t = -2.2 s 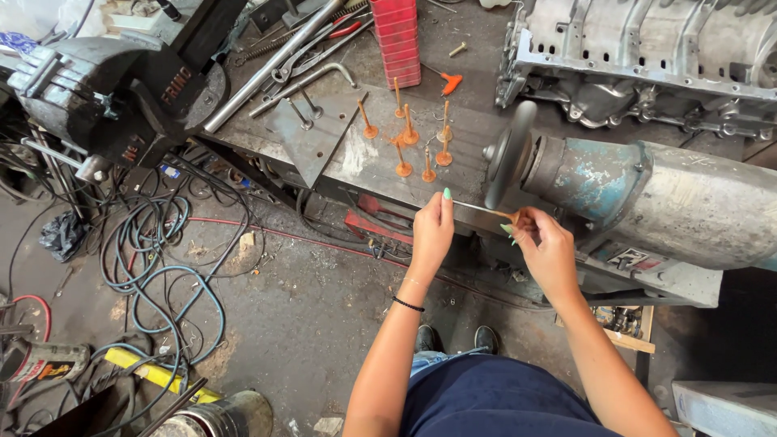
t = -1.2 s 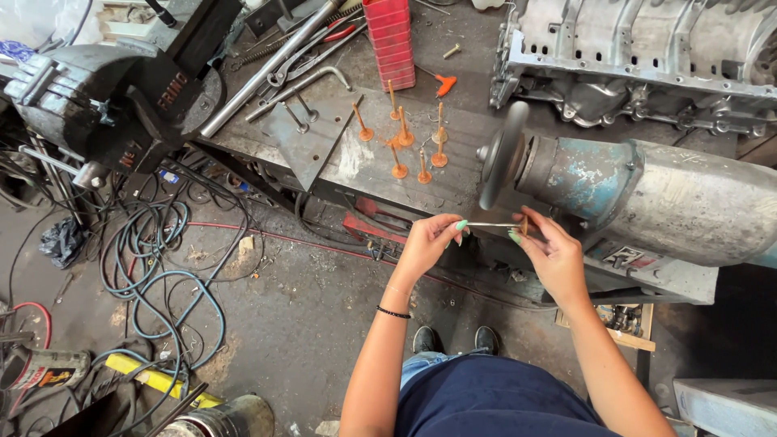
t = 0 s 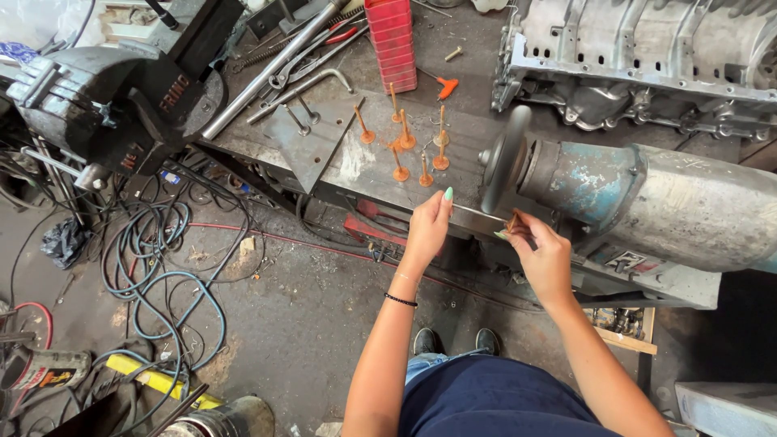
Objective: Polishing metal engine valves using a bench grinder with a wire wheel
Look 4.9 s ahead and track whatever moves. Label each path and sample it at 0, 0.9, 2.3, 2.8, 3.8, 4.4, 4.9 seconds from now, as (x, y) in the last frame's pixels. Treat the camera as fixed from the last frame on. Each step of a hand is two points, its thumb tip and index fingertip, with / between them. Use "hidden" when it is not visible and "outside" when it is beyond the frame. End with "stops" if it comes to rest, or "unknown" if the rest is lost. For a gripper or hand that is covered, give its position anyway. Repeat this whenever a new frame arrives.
metal engine valve: (486, 215) (476, 213) (488, 223) (493, 217) (487, 221) (487, 279) (481, 233)
left hand: (447, 195)/(446, 216) (437, 199)/(442, 219) (448, 218)/(455, 221) (454, 209)/(456, 221) (453, 222)/(452, 231) (446, 268)/(444, 286) (450, 226)/(446, 239)
right hand: (507, 233)/(517, 211) (498, 227)/(524, 230) (510, 236)/(518, 213) (514, 227)/(523, 212) (520, 242)/(531, 239) (524, 304)/(522, 272) (503, 245)/(508, 224)

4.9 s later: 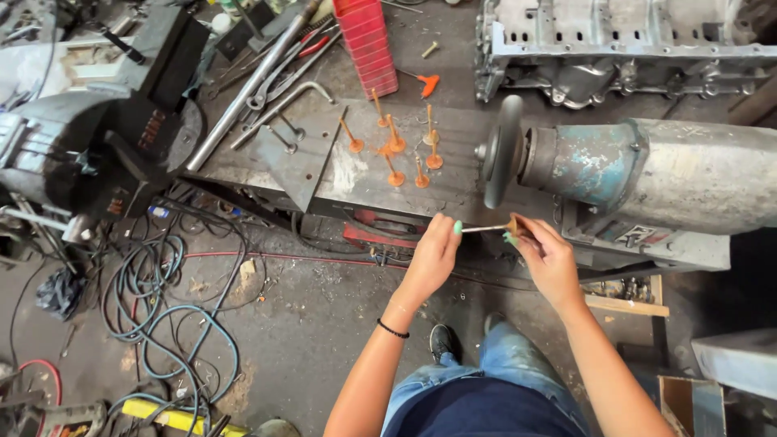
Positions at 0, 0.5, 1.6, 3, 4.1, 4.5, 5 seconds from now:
metal engine valve: (489, 228) (493, 213) (482, 211) (478, 213) (481, 213) (474, 227) (494, 236)
left hand: (458, 227)/(456, 240) (464, 210)/(460, 229) (454, 201)/(445, 224) (449, 202)/(442, 224) (451, 208)/(444, 231) (444, 221)/(440, 242) (468, 248)/(471, 243)
right hand: (513, 237)/(515, 216) (517, 221)/(518, 208) (506, 223)/(508, 228) (497, 223)/(500, 230) (503, 220)/(504, 227) (497, 239)/(496, 240) (514, 243)/(514, 243)

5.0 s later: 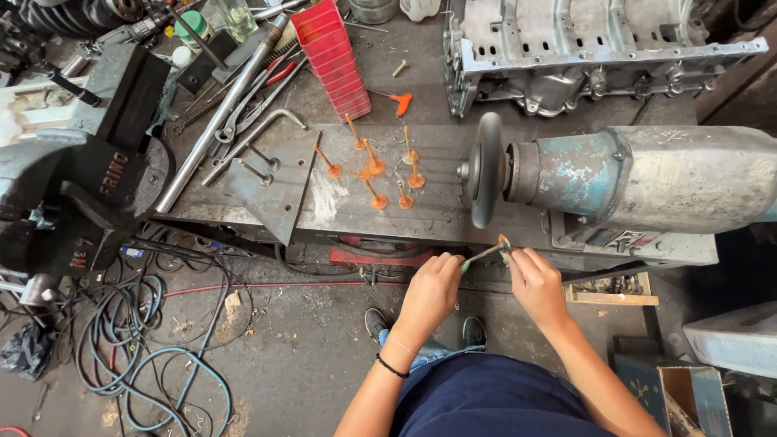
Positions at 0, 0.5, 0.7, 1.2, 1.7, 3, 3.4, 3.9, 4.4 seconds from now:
metal engine valve: (487, 252) (485, 232) (483, 231) (480, 227) (473, 230) (471, 233) (479, 240) (474, 251) (490, 244)
left hand: (462, 269)/(464, 263) (460, 244)/(458, 242) (458, 241)/(457, 239) (455, 240)/(455, 235) (444, 239)/(447, 237) (444, 243)/(445, 241) (453, 253)/(455, 248) (444, 262)/(451, 258) (462, 253)/(462, 245)
right hand: (507, 257)/(507, 257) (507, 241)/(506, 244) (507, 239)/(507, 239) (505, 235)/(505, 233) (499, 238)/(500, 237) (501, 239)/(500, 238) (509, 246)/(509, 244) (505, 261)/(501, 256) (513, 247)/(517, 253)

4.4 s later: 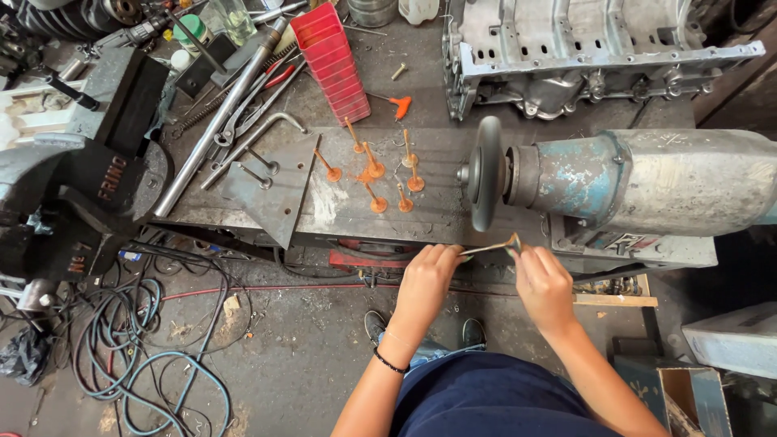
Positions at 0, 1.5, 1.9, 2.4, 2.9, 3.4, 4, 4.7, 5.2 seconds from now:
metal engine valve: (490, 248) (479, 234) (476, 234) (469, 237) (490, 248) (480, 234) (488, 261) (479, 234) (474, 235)
left hand: (462, 257)/(462, 249) (451, 248)/(446, 245) (448, 245)/(438, 249) (442, 251)/(435, 252) (470, 268)/(464, 259) (449, 244)/(439, 256) (467, 278)/(464, 281) (453, 244)/(451, 243) (450, 246)/(445, 246)
right hand: (513, 251)/(517, 256) (507, 239)/(514, 244) (502, 239)/(508, 244) (494, 242)/(501, 247) (519, 246)/(521, 249) (503, 237)/(508, 244) (511, 259)/(514, 258) (500, 240)/(506, 243) (499, 240)/(502, 242)

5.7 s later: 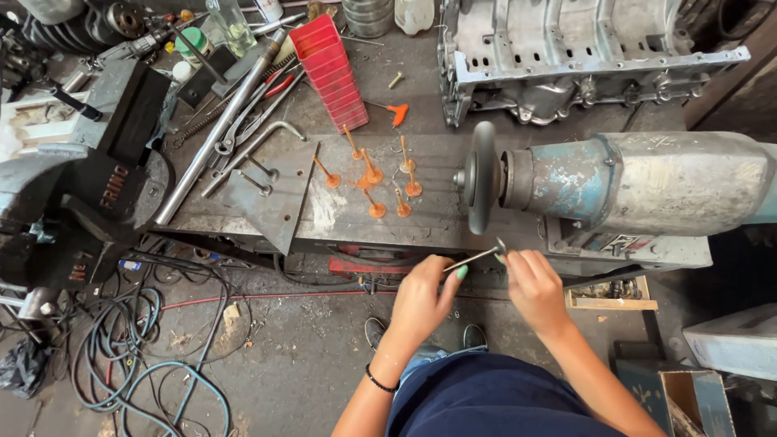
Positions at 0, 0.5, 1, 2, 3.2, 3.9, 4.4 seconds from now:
metal engine valve: (476, 257) (476, 243) (473, 238) (486, 259) (468, 247) (481, 251) (474, 240)
left hand: (461, 273)/(455, 268) (450, 256)/(450, 256) (450, 248)/(446, 249) (465, 276)/(468, 274) (447, 256)/(439, 260) (460, 262)/(460, 258) (452, 252)/(448, 260)
right hand: (502, 256)/(504, 258) (497, 246)/(501, 247) (495, 241)/(500, 248) (514, 255)/(511, 257) (489, 250)/(493, 256) (498, 258)/(501, 258) (495, 247)/(501, 256)

